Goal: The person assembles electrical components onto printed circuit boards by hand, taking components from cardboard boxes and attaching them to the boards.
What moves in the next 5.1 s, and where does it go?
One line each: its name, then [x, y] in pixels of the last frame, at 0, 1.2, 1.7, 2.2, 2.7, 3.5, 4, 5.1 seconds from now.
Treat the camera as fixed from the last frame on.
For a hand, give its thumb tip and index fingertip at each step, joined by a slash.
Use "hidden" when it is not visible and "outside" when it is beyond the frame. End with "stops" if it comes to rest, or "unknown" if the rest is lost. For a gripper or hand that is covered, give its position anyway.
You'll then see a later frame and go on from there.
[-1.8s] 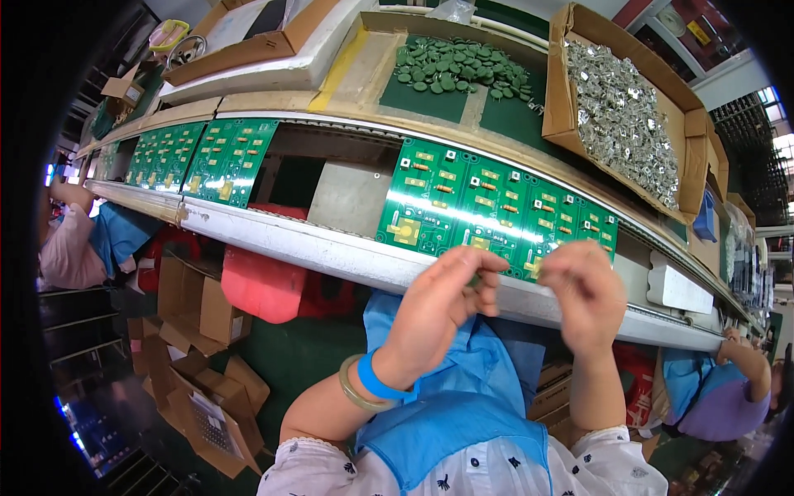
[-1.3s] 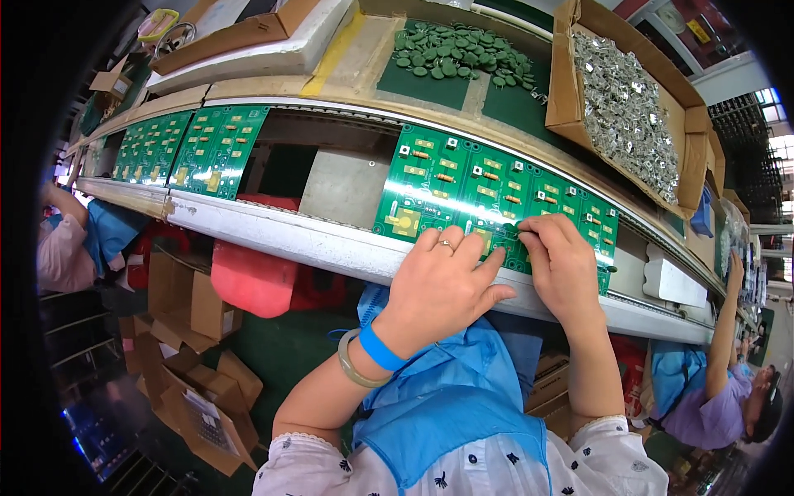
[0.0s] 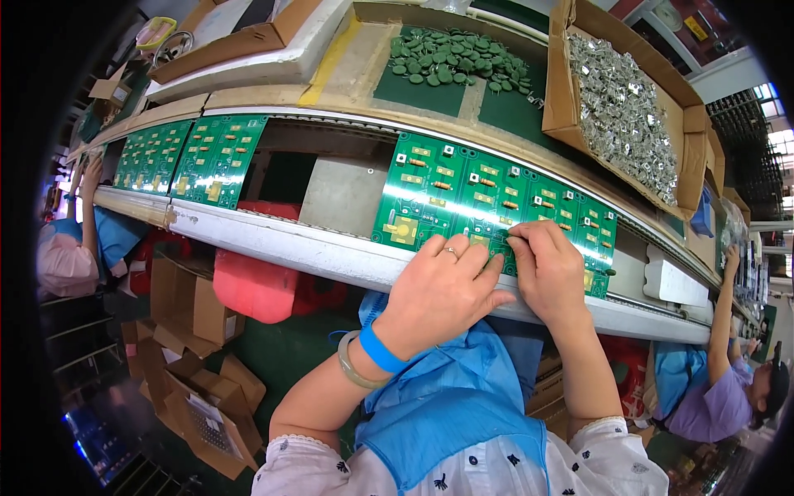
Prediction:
green circuit board panel: [496, 202] [496, 202] [496, 202] [496, 202] [496, 202] [496, 202] [496, 202] [529, 226]
green disc component: hidden [466, 221] [438, 220] [432, 220] [445, 214] [441, 226] stops
left hand: [498, 300]/[486, 273] [464, 299]/[447, 254] [469, 299]/[447, 251] [470, 299]/[448, 253] [462, 294]/[446, 252] [458, 288]/[442, 252] [459, 289]/[443, 252] [493, 212]/[504, 203]
right hand: [516, 241]/[518, 234] [477, 230]/[471, 215] [458, 224]/[454, 214] [453, 225]/[451, 215] [460, 226]/[460, 208] [520, 206]/[523, 202] [518, 208]/[523, 202] [534, 257]/[526, 239]

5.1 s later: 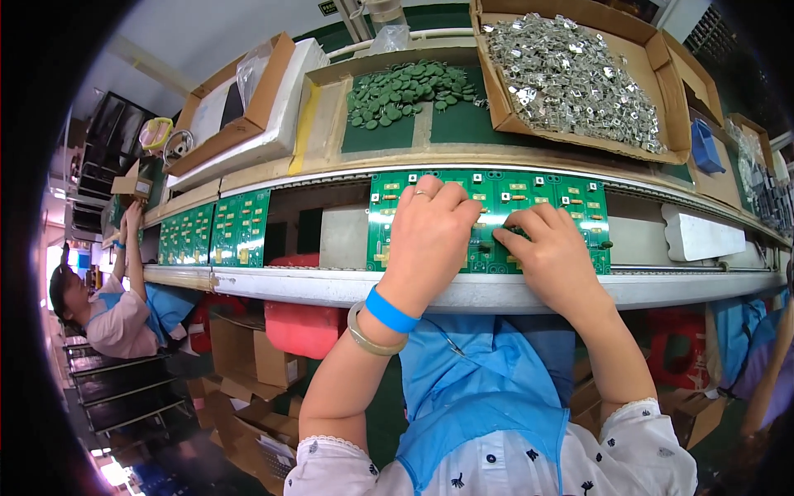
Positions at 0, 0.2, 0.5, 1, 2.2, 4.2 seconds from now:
green circuit board panel: [491, 223] [496, 222] [497, 219] [647, 233] [711, 241] [711, 241]
green circuit board panel: [239, 228] [239, 228] [239, 228] [239, 228] [239, 228] [362, 221]
left hand: [464, 219]/[470, 209] [390, 212]/[386, 194] [372, 229]/[362, 213] [580, 225]/[566, 197] [393, 275]/[394, 260] [373, 267]/[352, 240]
right hand: [517, 250]/[504, 235] [521, 286]/[511, 265] [492, 358]/[485, 345] [512, 372]/[506, 363] [511, 314]/[504, 305] [539, 261]/[529, 252]

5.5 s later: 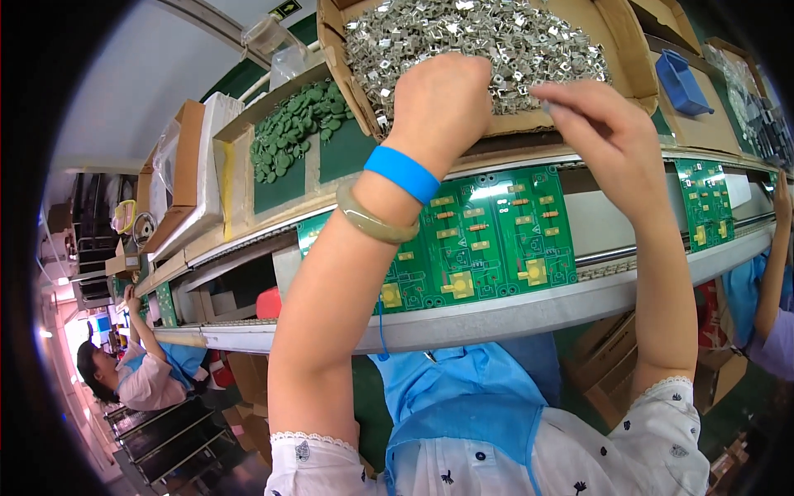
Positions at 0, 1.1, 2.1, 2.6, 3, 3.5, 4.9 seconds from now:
small metal terminal: [545, 105] [541, 178] stops
small metal terminal: hidden hidden hidden [528, 100] [533, 89] [458, 184] [469, 190]
small metal terminal: hidden hidden hidden hidden [428, 120] [429, 222] hidden
left hand: [481, 91]/[476, 84] [496, 210]/[501, 196] [514, 95]/[508, 85] [487, 71]/[486, 64] [419, 126]/[423, 104] [420, 228]/[428, 209] [460, 180]/[461, 164]
right hand: [555, 117]/[540, 95] [552, 180]/[553, 173] [539, 104]/[550, 98] [538, 100]/[540, 92] [537, 97]/[536, 90] [480, 188]/[467, 178] [553, 100]/[549, 92]

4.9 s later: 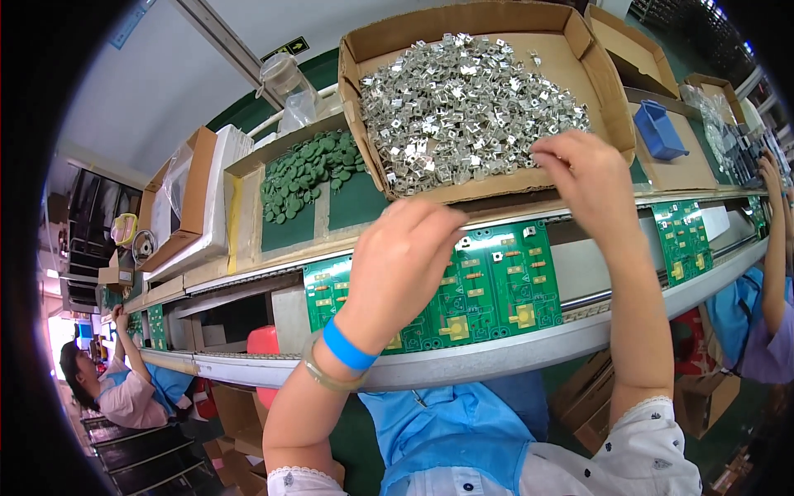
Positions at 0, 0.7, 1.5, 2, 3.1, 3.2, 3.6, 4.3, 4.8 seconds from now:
small metal terminal: hidden hidden [519, 137] [513, 138] [476, 199] [454, 213] [439, 231] [446, 238] [446, 238]
small metal terminal: hidden hidden [475, 135] [416, 147] [367, 270] [371, 273] [374, 273] [375, 272] [424, 269]
left hand: [458, 232]/[459, 218] [481, 142]/[471, 135] [478, 134]/[478, 133] [414, 162]/[418, 136] [363, 277]/[362, 263] [365, 280]/[364, 267] [370, 280]/[369, 268] [371, 282]/[372, 268] [416, 279]/[418, 267]
right hand: [539, 160]/[536, 153] [524, 154]/[518, 149] [511, 152]/[508, 133] [517, 145]/[515, 135] [435, 230]/[430, 217] [424, 243]/[414, 234] [409, 250]/[391, 237] [428, 253]/[414, 237] [543, 147]/[535, 138]

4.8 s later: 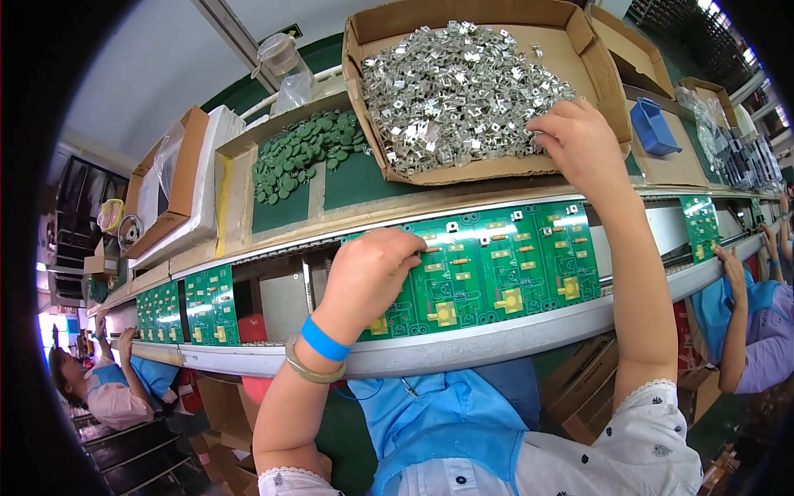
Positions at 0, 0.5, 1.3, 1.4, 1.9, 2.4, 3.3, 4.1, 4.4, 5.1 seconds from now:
small metal terminal: [533, 134] [568, 99] [549, 118] [500, 152] [393, 233] [393, 238] [381, 228] [386, 237] stops
small metal terminal: hidden hidden [407, 152] [349, 186] [320, 258] [350, 260] stops
green disc component: hidden hidden hidden hidden hidden hidden hidden hidden [315, 126] [602, 235]
left hand: [413, 262]/[416, 249] [506, 151]/[500, 141] [407, 161]/[408, 139] [359, 193]/[364, 171] [329, 263]/[335, 243] [358, 261]/[356, 249] [348, 240]/[342, 225] [305, 150]/[304, 136] [272, 153]/[288, 143] [504, 291]/[513, 293]
right hand: [543, 135]/[534, 126] [576, 108]/[573, 94] [546, 131]/[543, 108] [507, 163]/[499, 142] [406, 235]/[399, 226] [406, 237]/[402, 231] [391, 229]/[387, 220] [341, 131]/[334, 126] [323, 136]/[316, 117] [605, 242]/[601, 224]

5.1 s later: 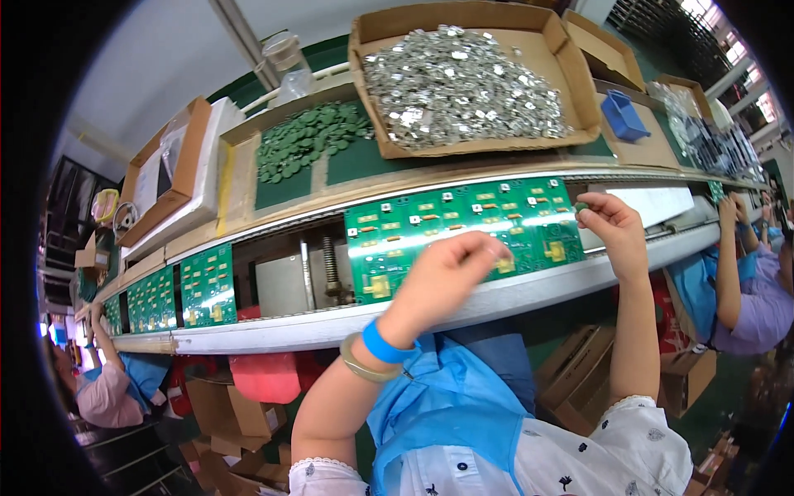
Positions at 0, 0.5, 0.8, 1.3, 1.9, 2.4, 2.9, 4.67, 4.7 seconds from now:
green disc component: [579, 206] [576, 229] [571, 233] [566, 234] [576, 235] stops
handful of green disc components: hidden hidden hidden hidden [527, 307] hidden hidden [476, 316] [478, 317]
green disc component: hidden hidden hidden hidden hidden [552, 292] [533, 243] [526, 244] [526, 244]
left hand: [494, 248]/[502, 254] [573, 285]/[566, 251] [573, 289]/[565, 255] [573, 286]/[567, 254] [518, 250]/[538, 258] [533, 269]/[547, 269] [534, 298]/[530, 274] [423, 264]/[484, 254] [423, 267]/[484, 256]
right hand: [583, 213]/[578, 197] [583, 233]/[580, 225] [578, 236]/[576, 229] [574, 236]/[571, 227] [538, 313]/[535, 295] [560, 287]/[556, 282] [540, 243]/[537, 235] [486, 323]/[480, 305] [487, 321]/[481, 305]

